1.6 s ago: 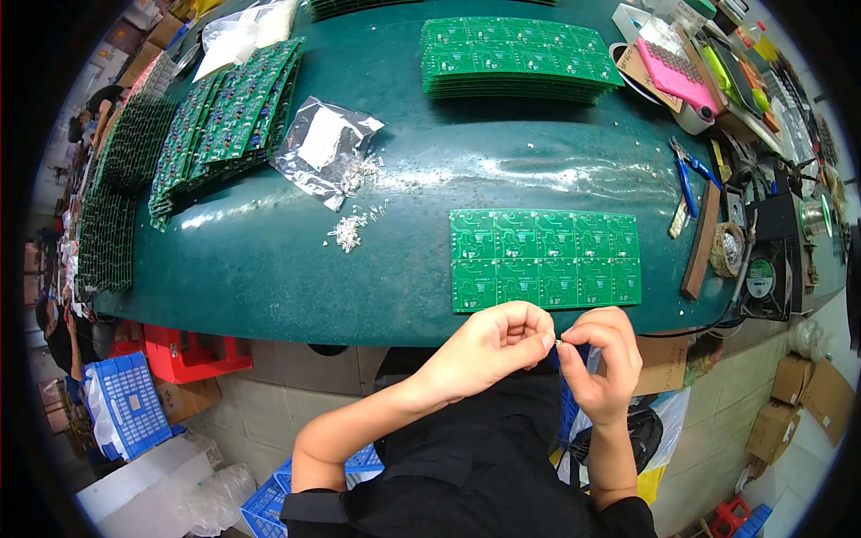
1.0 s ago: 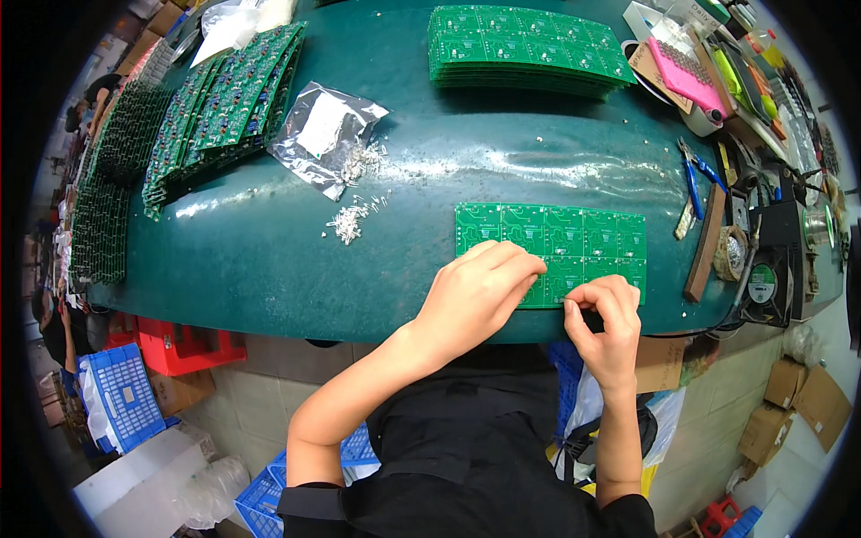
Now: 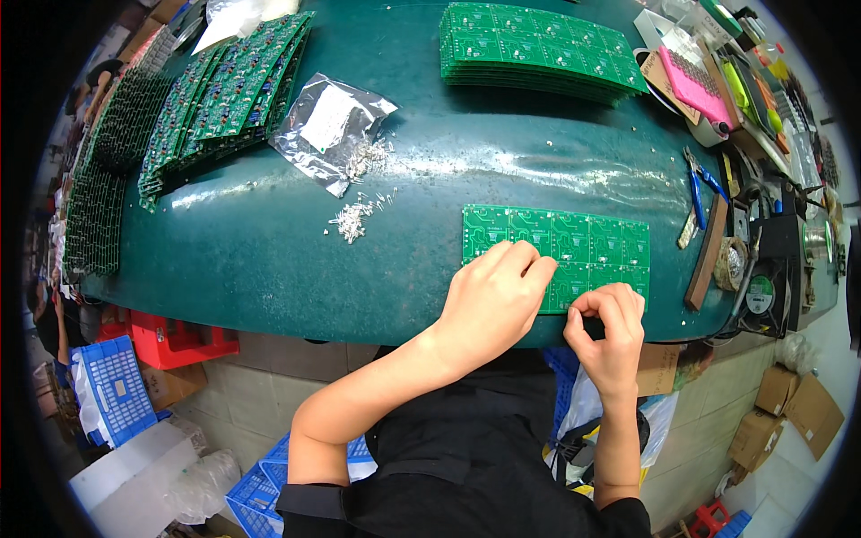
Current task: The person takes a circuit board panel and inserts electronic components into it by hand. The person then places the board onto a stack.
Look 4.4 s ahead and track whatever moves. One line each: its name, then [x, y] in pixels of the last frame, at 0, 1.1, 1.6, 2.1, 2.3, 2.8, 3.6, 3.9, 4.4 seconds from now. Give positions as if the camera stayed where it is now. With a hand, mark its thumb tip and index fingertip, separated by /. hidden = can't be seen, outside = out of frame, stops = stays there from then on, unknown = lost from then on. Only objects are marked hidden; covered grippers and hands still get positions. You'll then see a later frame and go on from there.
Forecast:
small white electronic component: hidden hidden hidden hidden [584, 322] [612, 304] [600, 304] stops
left hand: [535, 278]/[545, 268] [536, 279]/[546, 265] [536, 278]/[546, 266] [549, 287]/[561, 271] [575, 321]/[588, 295] [549, 316]/[562, 306] [549, 309]/[556, 303] stops
right hand: [574, 312]/[582, 309] [570, 315]/[575, 310] [569, 315]/[574, 309] [595, 310]/[597, 297] [587, 327]/[592, 313] [609, 310]/[619, 306] [601, 309]/[611, 308] stops

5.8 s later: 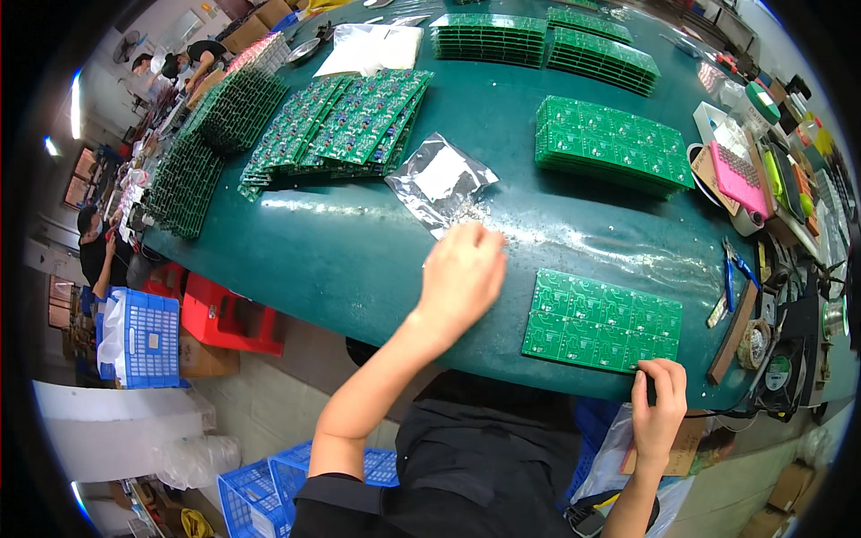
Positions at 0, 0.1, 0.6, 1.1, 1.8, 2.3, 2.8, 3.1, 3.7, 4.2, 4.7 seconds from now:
green circuit board panel: [601, 323] [601, 323] [601, 323] [601, 323] [601, 323] [601, 323] [601, 323] [605, 319] [620, 137] [613, 138] [611, 134]
small white electronic component: hidden hidden [629, 396] [663, 370] [655, 370] [652, 368] hidden hidden hidden hidden hidden
left hand: [504, 262]/[502, 250] [487, 248]/[483, 237] [627, 398]/[627, 375] [596, 381]/[621, 350] [576, 363]/[600, 342] [578, 361]/[601, 342] [550, 340]/[564, 311] [533, 333]/[535, 294] [560, 134]/[549, 108] [541, 133]/[530, 106] [394, 131]/[379, 108]
right hand: [642, 376]/[645, 366] [650, 375]/[653, 366] [627, 403]/[634, 392] [663, 377]/[670, 374] [658, 375]/[665, 370] [656, 374]/[662, 368] [687, 368]/[692, 352] [677, 356]/[686, 329] [697, 176]/[695, 155] [696, 182]/[697, 163] [654, 248]/[648, 244]

